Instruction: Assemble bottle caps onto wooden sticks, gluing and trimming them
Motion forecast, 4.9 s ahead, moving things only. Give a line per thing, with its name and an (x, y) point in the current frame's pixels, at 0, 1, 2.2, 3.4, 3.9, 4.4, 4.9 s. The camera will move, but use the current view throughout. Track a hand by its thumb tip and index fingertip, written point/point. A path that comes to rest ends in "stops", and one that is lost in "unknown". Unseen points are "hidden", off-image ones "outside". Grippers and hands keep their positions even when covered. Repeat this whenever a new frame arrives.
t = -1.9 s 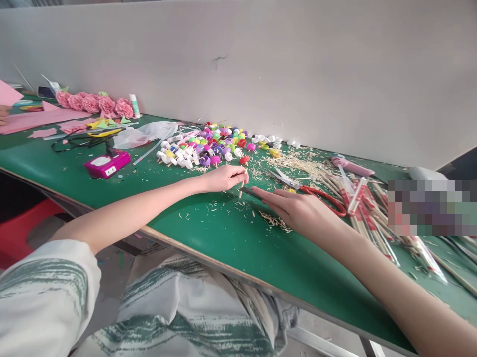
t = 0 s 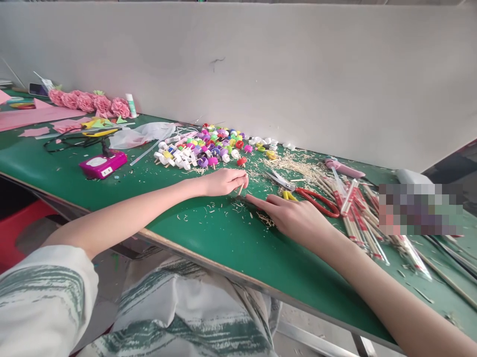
red-handled utility knife: (253, 203) (256, 201) stops
right hand: (273, 210)/(247, 196) (280, 210)/(249, 193) (273, 204)/(257, 192) (265, 206)/(272, 206) (264, 204)/(273, 206) (262, 206)/(273, 207) (260, 204)/(270, 205)

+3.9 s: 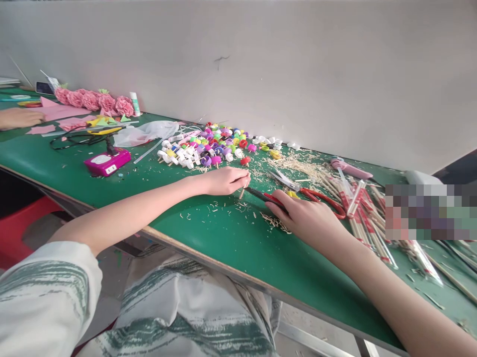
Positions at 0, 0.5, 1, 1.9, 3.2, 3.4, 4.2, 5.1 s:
left hand: (250, 180)/(242, 189) (251, 180)/(242, 189) (250, 179)/(242, 189) (254, 177)/(243, 191) (253, 175)/(244, 191) (252, 176)/(244, 191) (260, 179)/(240, 190) (259, 178)/(241, 190)
right hand: (268, 204)/(276, 205) (266, 205)/(277, 207) (264, 204)/(273, 205) (264, 202)/(277, 205) (265, 204)/(277, 204) (264, 204)/(276, 204) (264, 204)/(275, 207) (268, 201)/(264, 204)

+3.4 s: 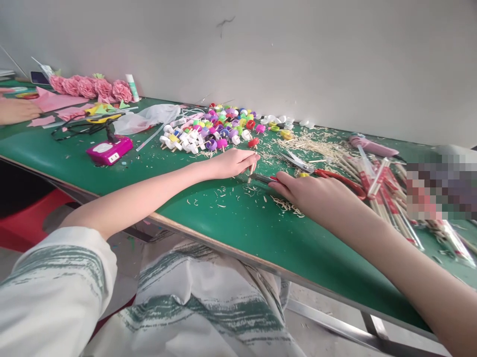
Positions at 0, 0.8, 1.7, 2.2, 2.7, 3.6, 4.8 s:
red-handled utility knife: (270, 180) (268, 184) (266, 179) (267, 180) (266, 176) (258, 183) (264, 177)
right hand: (273, 186)/(286, 186) (273, 186)/(285, 189) (278, 183)/(274, 187) (282, 186)/(260, 177) (272, 179)/(257, 173) (270, 182)/(252, 179) (280, 180)/(255, 174)

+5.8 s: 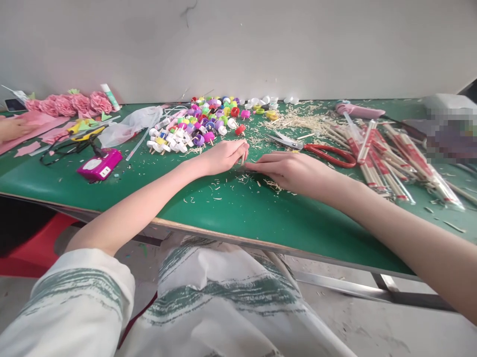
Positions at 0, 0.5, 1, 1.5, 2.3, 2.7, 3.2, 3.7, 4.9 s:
right hand: (269, 170)/(243, 169) (270, 172)/(242, 165) (272, 169)/(243, 165) (269, 173)/(241, 170) (261, 175)/(254, 166) (263, 173)/(263, 175) (263, 171)/(260, 173) (262, 170)/(262, 175) (265, 169)/(267, 170)

